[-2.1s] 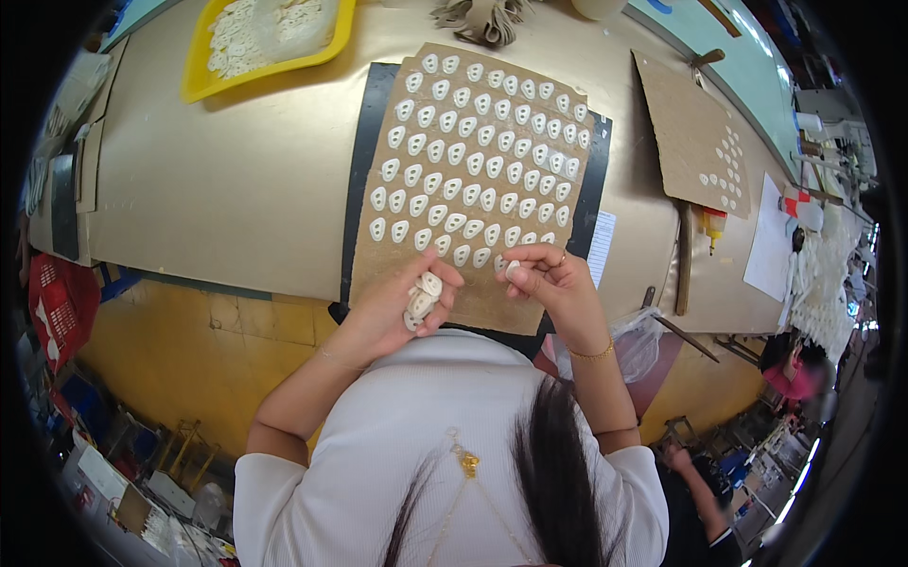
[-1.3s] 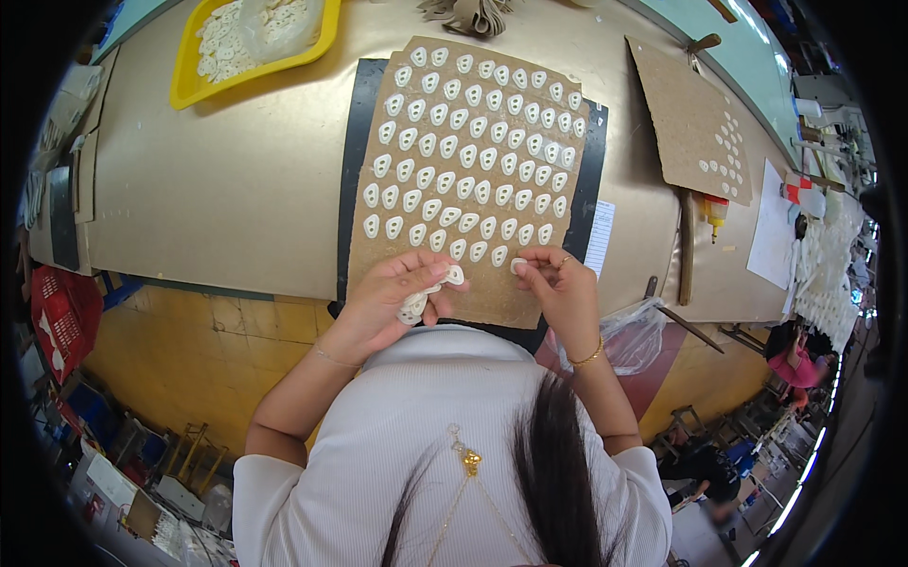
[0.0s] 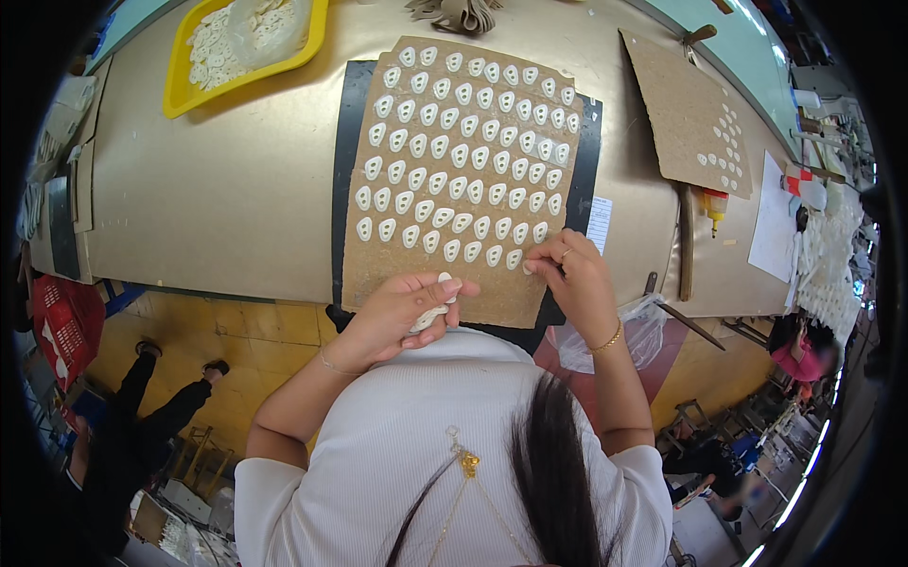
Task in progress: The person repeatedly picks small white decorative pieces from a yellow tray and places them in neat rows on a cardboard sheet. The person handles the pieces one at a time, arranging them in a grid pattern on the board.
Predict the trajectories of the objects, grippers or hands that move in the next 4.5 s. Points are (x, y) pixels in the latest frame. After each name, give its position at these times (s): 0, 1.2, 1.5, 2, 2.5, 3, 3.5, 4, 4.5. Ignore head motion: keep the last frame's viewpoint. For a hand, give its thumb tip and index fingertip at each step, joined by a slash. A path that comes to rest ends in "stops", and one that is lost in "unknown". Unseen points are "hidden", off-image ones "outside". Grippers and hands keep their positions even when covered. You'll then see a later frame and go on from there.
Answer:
bunch of white pieces: (428, 315) (439, 330) (441, 320) (435, 307) (435, 307) (431, 305) (431, 304) (436, 315) (399, 313)
white two-hole piece: (529, 268) (563, 255) (561, 253) (567, 264) (567, 257) (550, 254) stops
white two-hole piece: hidden hidden hidden hidden hidden hidden hidden (462, 290) (426, 292)
left hand: (453, 279)/(471, 292) (474, 303)/(484, 311) (473, 292)/(485, 301) (453, 277)/(477, 281) (450, 271)/(476, 280) (444, 272)/(472, 275) (445, 273)/(473, 277) (460, 285)/(469, 272) (419, 293)/(415, 294)
right hand: (531, 268)/(538, 256) (561, 266)/(567, 246) (552, 265)/(562, 236) (558, 269)/(560, 253) (563, 259)/(566, 249) (550, 251)/(553, 246) (545, 252)/(560, 242) (537, 257)/(550, 236) (431, 295)/(426, 277)

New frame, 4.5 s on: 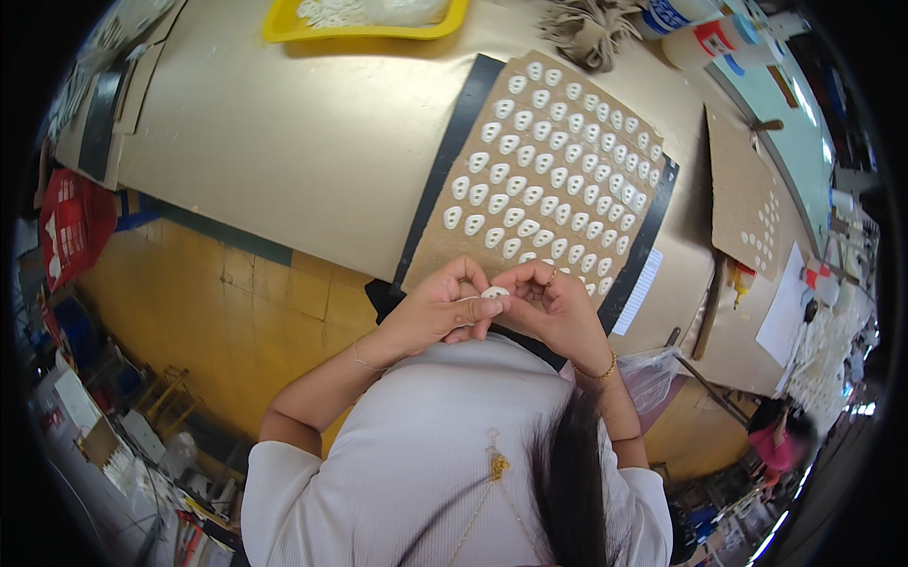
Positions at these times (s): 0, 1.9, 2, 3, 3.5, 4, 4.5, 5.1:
bunch of white pieces: (463, 308) (418, 323) (415, 321) (413, 303) (403, 296) (404, 295) (407, 296) (403, 305)
white two-hole piece: (495, 293) (439, 244) stops
white two-hole piece: hidden (438, 287) (455, 283) (457, 262) (457, 251) stops
white two-hole piece: hidden hidden hidden (434, 280) (502, 254) (506, 268) (485, 265) (482, 257)
left hand: (490, 292)/(482, 293) (430, 277)/(456, 269) (421, 274)/(447, 270) (424, 263)/(443, 240) (412, 258)/(437, 251) (408, 257)/(433, 251) (412, 259)/(438, 247) (418, 259)/(424, 268)
right hand: (499, 298)/(496, 280) (451, 299)/(453, 289) (458, 285)/(462, 280) (445, 284)/(447, 266) (504, 250)/(516, 249) (500, 272)/(500, 260) (491, 265)/(487, 256) (491, 256)/(495, 241)

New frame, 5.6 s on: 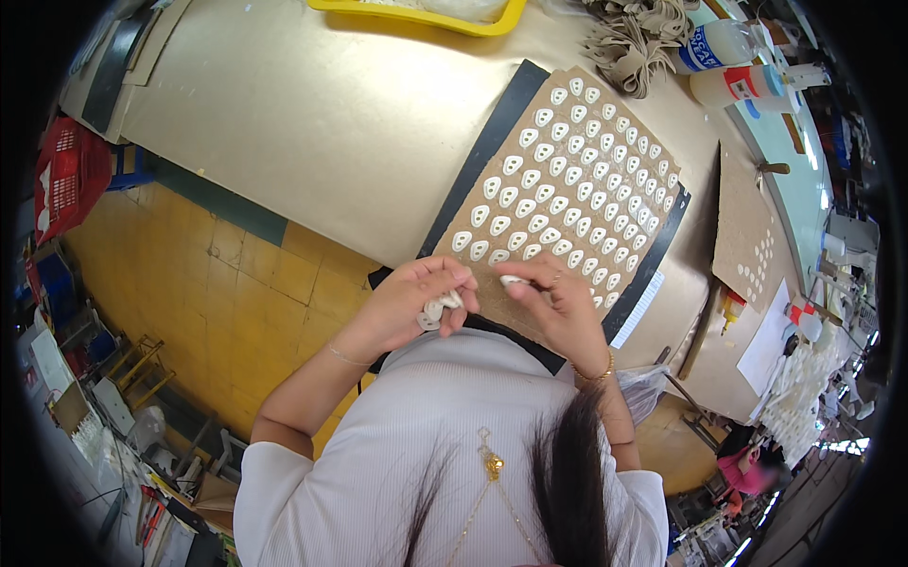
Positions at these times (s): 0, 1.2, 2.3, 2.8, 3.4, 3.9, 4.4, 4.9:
bunch of white pieces: (436, 309) (450, 295) (438, 291) (457, 301) (446, 287) (450, 289) (449, 292) (482, 293)
white two-hole piece: hidden (479, 299) (521, 286) stops
white two-hole piece: hidden hidden hidden hidden hidden (478, 277) (484, 281) (519, 306)
left hand: (461, 274)/(467, 281) (484, 306)/(484, 263) (450, 257)/(483, 262) (475, 277)/(496, 268) (464, 262)/(472, 254) (471, 260)/(479, 261) (476, 270)/(488, 266) (513, 299)/(504, 300)
right hand: (509, 290)/(504, 268) (491, 300)/(499, 298) (530, 289)/(533, 279) (537, 274)/(540, 259) (537, 240)/(550, 236) (543, 297)/(544, 290) (540, 299)/(549, 290) (518, 314)/(519, 299)

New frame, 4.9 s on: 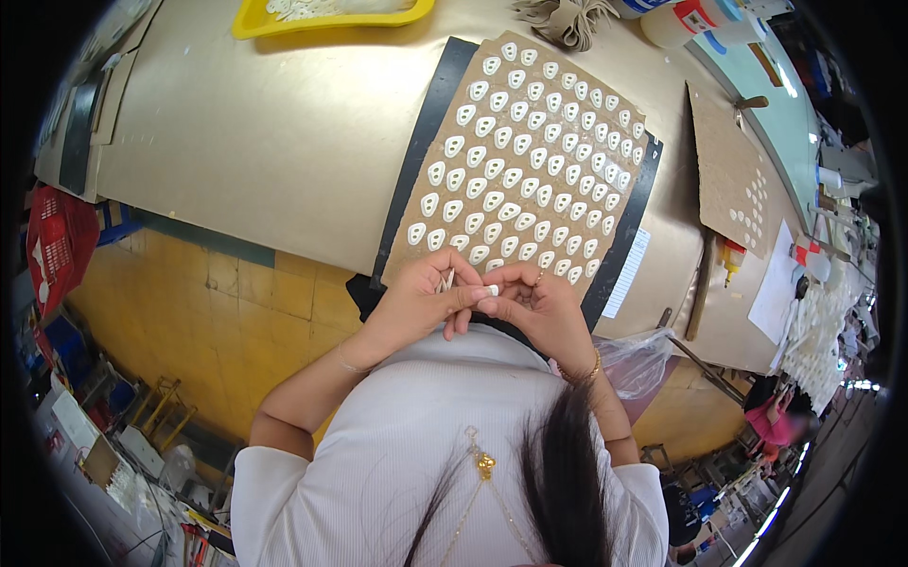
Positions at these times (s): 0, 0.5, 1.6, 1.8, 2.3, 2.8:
white two-hole piece: (490, 291) (528, 287) hidden hidden (526, 281) (526, 281)
white two-hole piece: hidden hidden (524, 259) (540, 269) (571, 290) (539, 289)
left hand: (480, 284)/(473, 286) (447, 253)/(465, 269) (459, 242)/(501, 250) (447, 245)/(487, 252) (440, 247)/(467, 264) (441, 249)/(473, 250)
right hand: (490, 299)/(490, 282) (532, 289)/(537, 282) (523, 267)/(522, 252) (545, 269)/(539, 249) (565, 292)/(566, 283) (545, 291)/(549, 286)

